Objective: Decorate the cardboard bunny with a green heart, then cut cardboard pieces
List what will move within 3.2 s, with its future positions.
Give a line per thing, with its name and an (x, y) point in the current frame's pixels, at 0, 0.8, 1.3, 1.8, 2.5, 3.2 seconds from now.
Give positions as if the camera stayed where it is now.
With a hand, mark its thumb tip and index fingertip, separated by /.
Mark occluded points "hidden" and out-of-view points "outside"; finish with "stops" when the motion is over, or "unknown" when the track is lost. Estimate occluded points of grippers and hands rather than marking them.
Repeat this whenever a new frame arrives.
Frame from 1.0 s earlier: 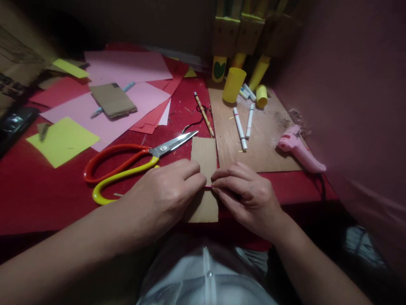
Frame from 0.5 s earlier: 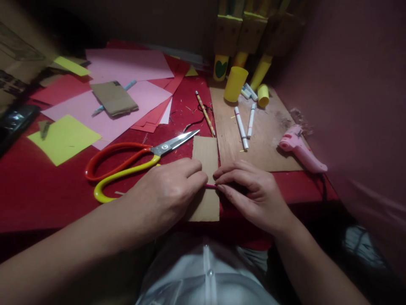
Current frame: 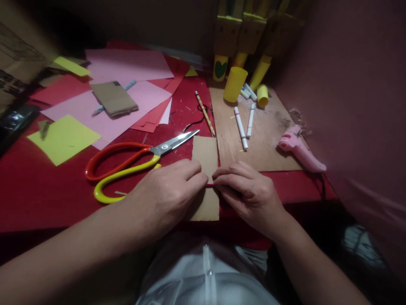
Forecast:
left hand: (199, 185)/(197, 196) (200, 188)/(199, 200) (202, 191)/(205, 198) unknown
right hand: (217, 184)/(214, 191) (218, 185)/(213, 191) (206, 221)/(201, 205) (217, 222)/(202, 209) (212, 212)/(203, 204) (211, 211)/(202, 199)

